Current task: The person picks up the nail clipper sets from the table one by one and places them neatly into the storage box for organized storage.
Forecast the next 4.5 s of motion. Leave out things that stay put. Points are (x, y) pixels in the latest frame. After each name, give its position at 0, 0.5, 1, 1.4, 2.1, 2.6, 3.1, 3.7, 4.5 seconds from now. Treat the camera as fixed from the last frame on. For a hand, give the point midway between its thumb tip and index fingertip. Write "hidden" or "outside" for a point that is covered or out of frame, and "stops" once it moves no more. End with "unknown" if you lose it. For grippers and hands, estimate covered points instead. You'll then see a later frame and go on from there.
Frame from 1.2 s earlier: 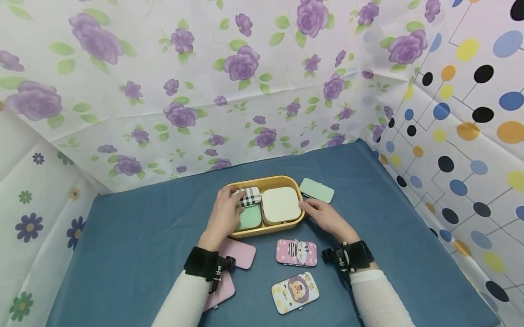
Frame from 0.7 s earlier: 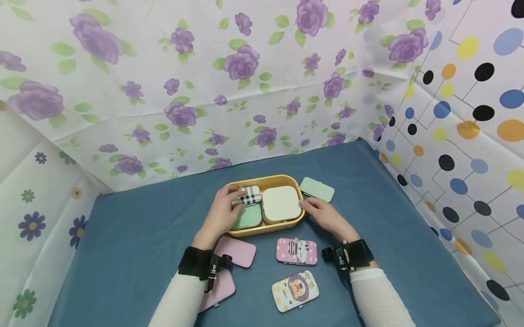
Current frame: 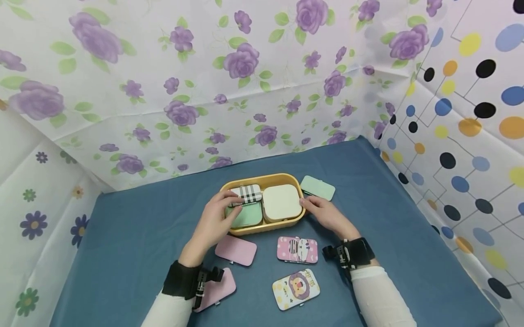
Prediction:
left hand: (240, 204) (229, 221) (222, 250) (216, 266) (220, 285) stops

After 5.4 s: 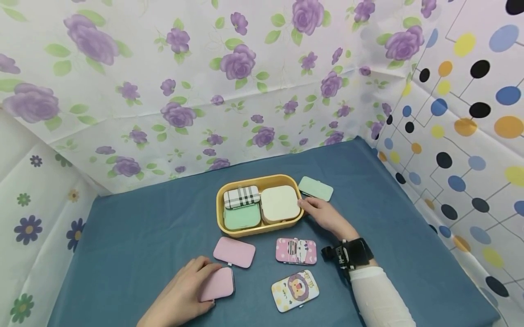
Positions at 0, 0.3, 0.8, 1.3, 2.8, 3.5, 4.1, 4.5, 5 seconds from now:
plain pink nail clipper case: (210, 286) (211, 284) (214, 279) (216, 275) (230, 242) (238, 227) (239, 216) (241, 214) (241, 211)
left hand: (217, 280) (217, 278) (219, 273) (222, 271) (235, 239) (242, 225) (243, 214) (245, 210) (244, 208)

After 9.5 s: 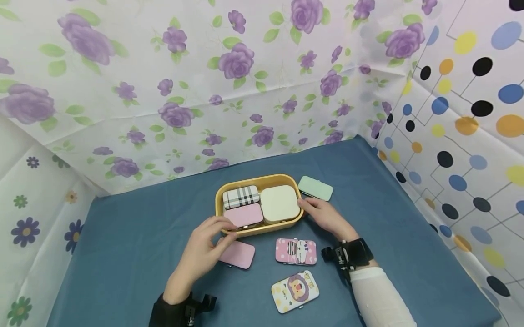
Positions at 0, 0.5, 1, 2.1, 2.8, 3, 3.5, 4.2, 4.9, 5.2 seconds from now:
plain pink nail clipper case: (234, 253) (234, 253) (234, 253) (231, 262) (231, 262) (231, 262) (230, 263) (227, 263) (226, 271) (227, 273)
left hand: (235, 231) (237, 258) (238, 264) (235, 259) (235, 261) (235, 261) (234, 262) (232, 260) (236, 269) (235, 271)

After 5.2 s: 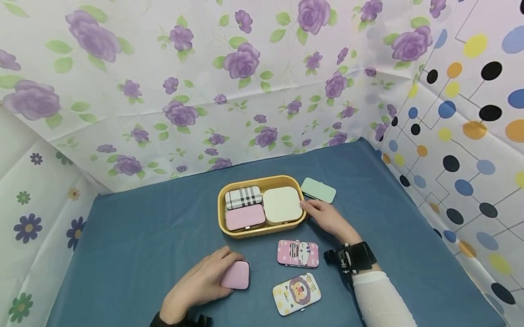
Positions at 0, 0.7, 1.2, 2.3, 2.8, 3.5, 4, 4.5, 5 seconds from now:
plain pink nail clipper case: (228, 273) (230, 268) (228, 266) (225, 236) (228, 222) (231, 210) (236, 206) (238, 204) (239, 201)
left hand: (236, 271) (237, 263) (236, 261) (229, 231) (233, 218) (236, 207) (240, 202) (242, 200) (243, 197)

